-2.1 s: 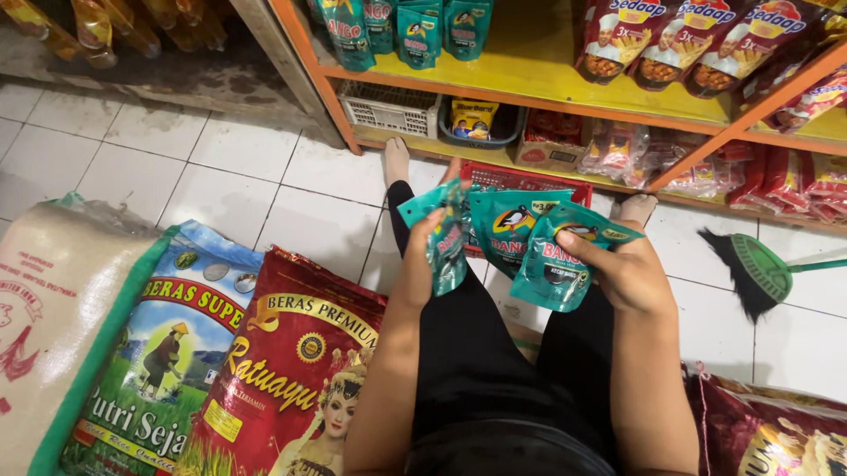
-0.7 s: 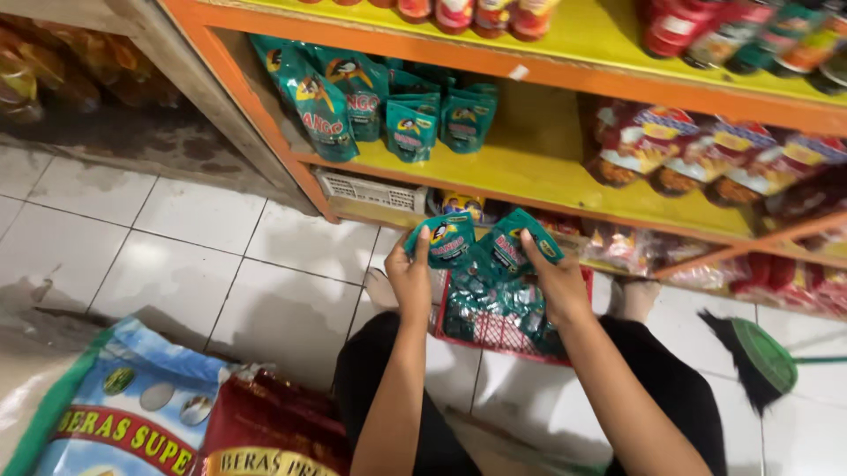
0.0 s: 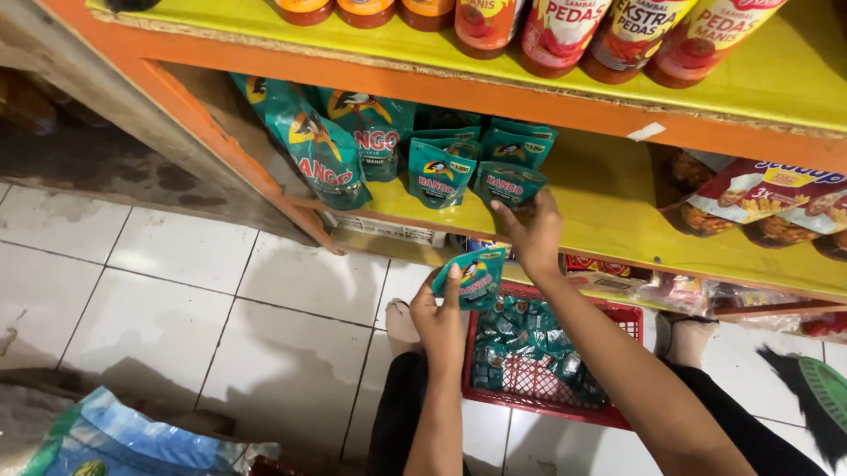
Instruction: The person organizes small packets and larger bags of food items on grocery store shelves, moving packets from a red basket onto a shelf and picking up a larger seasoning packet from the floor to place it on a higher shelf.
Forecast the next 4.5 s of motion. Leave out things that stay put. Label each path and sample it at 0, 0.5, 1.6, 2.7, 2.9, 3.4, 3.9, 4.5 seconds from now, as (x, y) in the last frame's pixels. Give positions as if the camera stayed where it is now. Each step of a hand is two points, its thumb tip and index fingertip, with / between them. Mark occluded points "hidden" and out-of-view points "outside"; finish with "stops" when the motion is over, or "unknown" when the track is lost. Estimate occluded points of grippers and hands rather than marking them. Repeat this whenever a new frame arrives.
small teal Bango sauce packets: (508, 185) (509, 159) (515, 173) (515, 159) (515, 159) hidden hidden hidden
small teal Bango sauce packet: (475, 278) (472, 272) (464, 277) (491, 203) (492, 207) (511, 211) stops
left hand: (455, 270)/(460, 268) (457, 272)/(464, 272) (445, 265)/(459, 274) (435, 271)/(460, 238) (432, 269)/(465, 243) (508, 320)/(504, 308) (494, 364)/(487, 327) (500, 367)/(487, 327)
right hand: (494, 205)/(517, 194) (497, 180)/(520, 170) (518, 200)/(534, 196) (523, 209)/(518, 211) (515, 215)/(518, 212) (565, 364)/(572, 352) (513, 366)/(515, 338) (505, 338)/(502, 314)

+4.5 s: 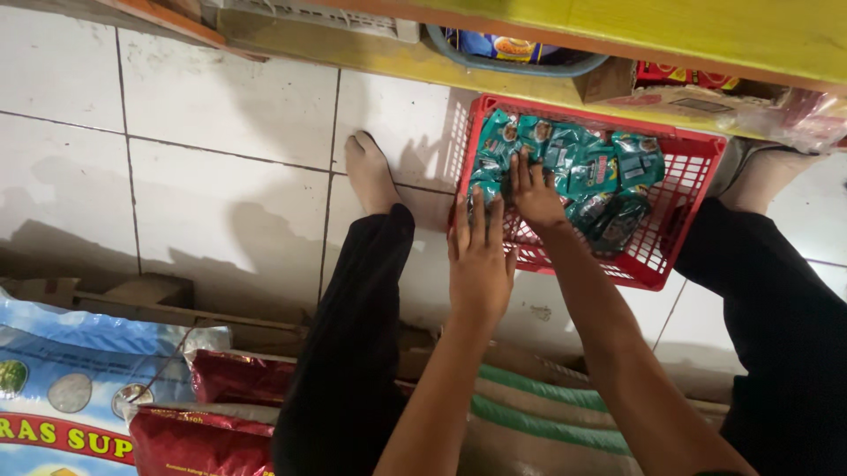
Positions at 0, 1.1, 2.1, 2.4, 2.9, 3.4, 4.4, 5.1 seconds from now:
bunch of teal Bango sauce packets: hidden (778, 413) outside outside outside outside outside outside
left hand: (512, 252)/(496, 198) (593, 409)/(692, 368) outside outside outside outside unknown
right hand: (518, 187)/(517, 155) (829, 438)/outside outside outside outside outside outside outside

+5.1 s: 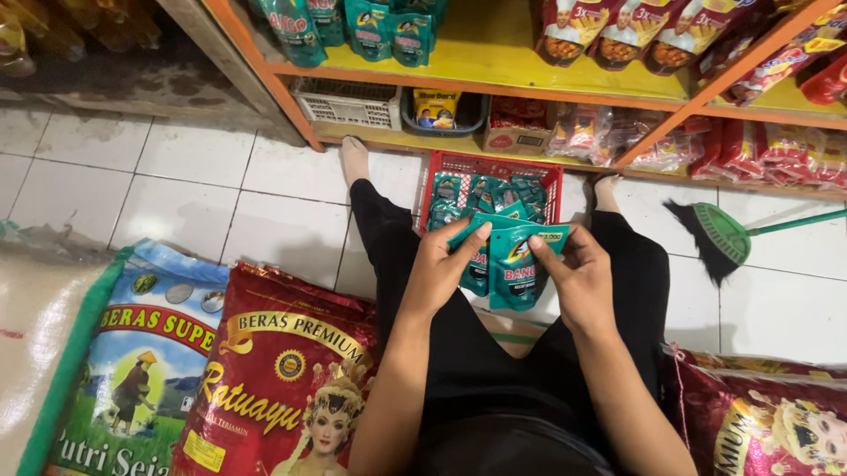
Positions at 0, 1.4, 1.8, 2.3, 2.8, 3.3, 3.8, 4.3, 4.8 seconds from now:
bunch of teal Bango sauce packets: (504, 260) (301, 423) (302, 412) (306, 403) (309, 411) (301, 416) (292, 428) (305, 397) (309, 382)
left hand: (487, 228)/(499, 224) (246, 440)/(249, 430) (262, 431)/(272, 426) (253, 429)/(265, 419) (265, 419)/(263, 410) (263, 419)/(262, 413) (239, 442)/(255, 430) (252, 417)/(244, 399) (267, 395)/(276, 390)
right hand: (533, 243)/(538, 234) (291, 395)/(289, 393) (288, 387)/(288, 385) (289, 387)/(293, 385) (286, 394)/(293, 392) (279, 410)/(283, 396) (280, 394)/(279, 392) (294, 352)/(304, 351) (300, 338)/(301, 345)

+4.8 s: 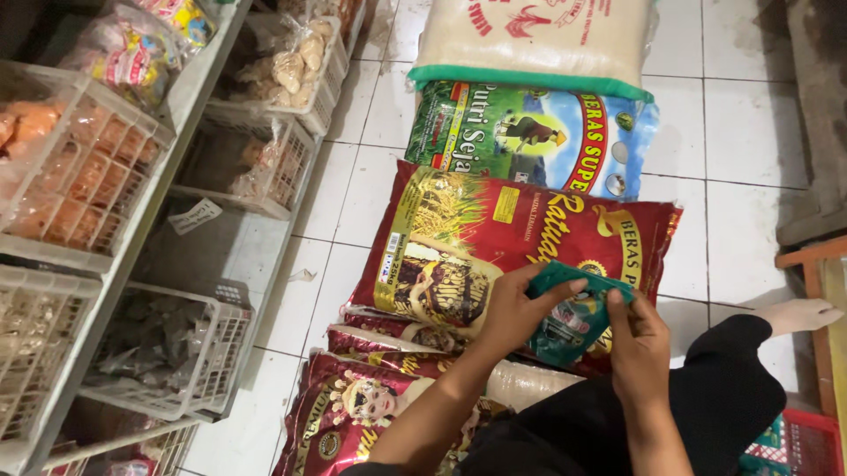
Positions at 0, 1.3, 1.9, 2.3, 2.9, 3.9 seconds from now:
bunch of teal Bango sauce packets: (574, 315) (572, 290) (601, 284) (606, 285) (602, 282) (626, 266)
left hand: (578, 287)/(571, 287) (547, 258)/(554, 252) (575, 276)/(589, 273) (573, 278)/(587, 280) (562, 268)/(570, 271) (575, 239)/(588, 239)
right hand: (614, 297)/(600, 295) (589, 300)/(592, 277) (633, 297)/(622, 275) (633, 299)/(623, 278) (618, 301)/(627, 270) (647, 310)/(659, 285)

